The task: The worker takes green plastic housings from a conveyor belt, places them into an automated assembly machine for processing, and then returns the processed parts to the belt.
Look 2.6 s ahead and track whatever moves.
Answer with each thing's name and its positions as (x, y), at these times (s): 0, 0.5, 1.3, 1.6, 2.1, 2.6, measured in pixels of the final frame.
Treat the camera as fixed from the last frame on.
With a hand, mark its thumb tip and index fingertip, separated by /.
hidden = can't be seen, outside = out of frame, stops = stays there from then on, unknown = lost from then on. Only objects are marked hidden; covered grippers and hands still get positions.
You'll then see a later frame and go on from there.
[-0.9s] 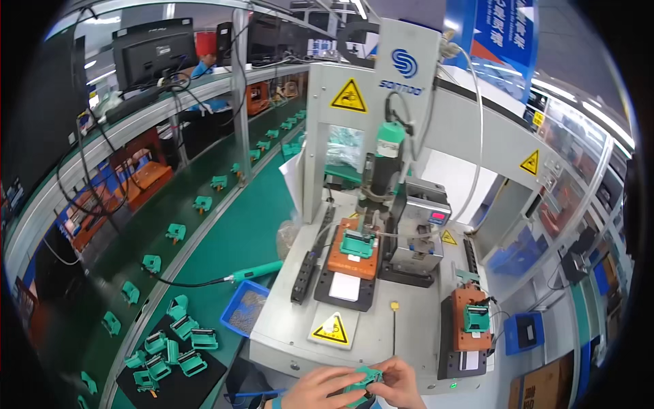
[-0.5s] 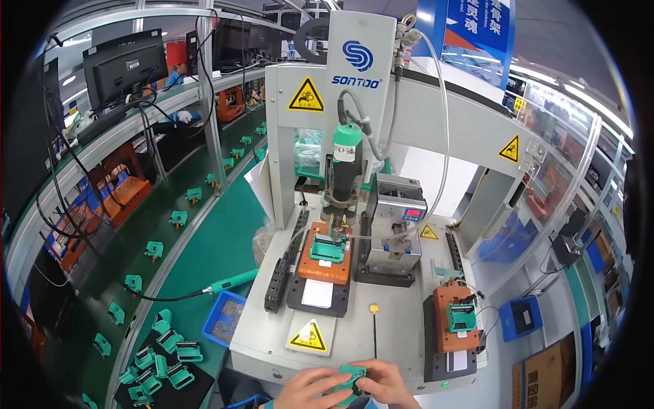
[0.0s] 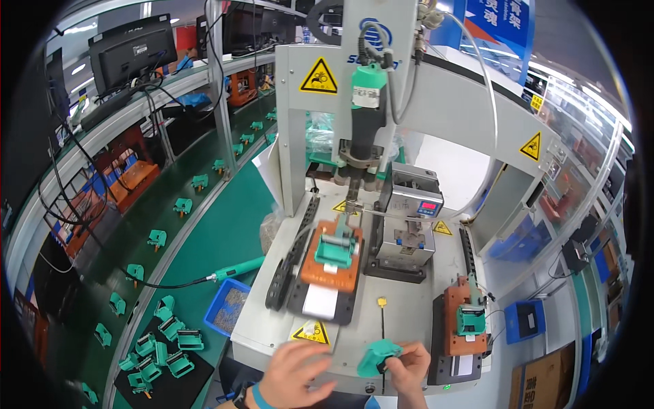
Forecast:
green plastic housing: (377, 358) (390, 354) (327, 297) (325, 300) (326, 296) (315, 305)
green plastic housing: (334, 251) (315, 305) (115, 343) (79, 337) (79, 377) (79, 377)
green plastic housing: (102, 334) (102, 334) (102, 334) (102, 341) (103, 350) (114, 347)
left hand: (333, 380)/(326, 361) (311, 319)/(300, 304) (136, 330)/(140, 340) (90, 344)/(95, 349) (108, 354)/(103, 355) (114, 358)/(108, 354)
right hand: (385, 362)/(398, 354) (403, 344)/(408, 340) (333, 285)/(333, 273) (332, 287)/(332, 273) (337, 302)/(341, 271) (350, 340)/(353, 311)

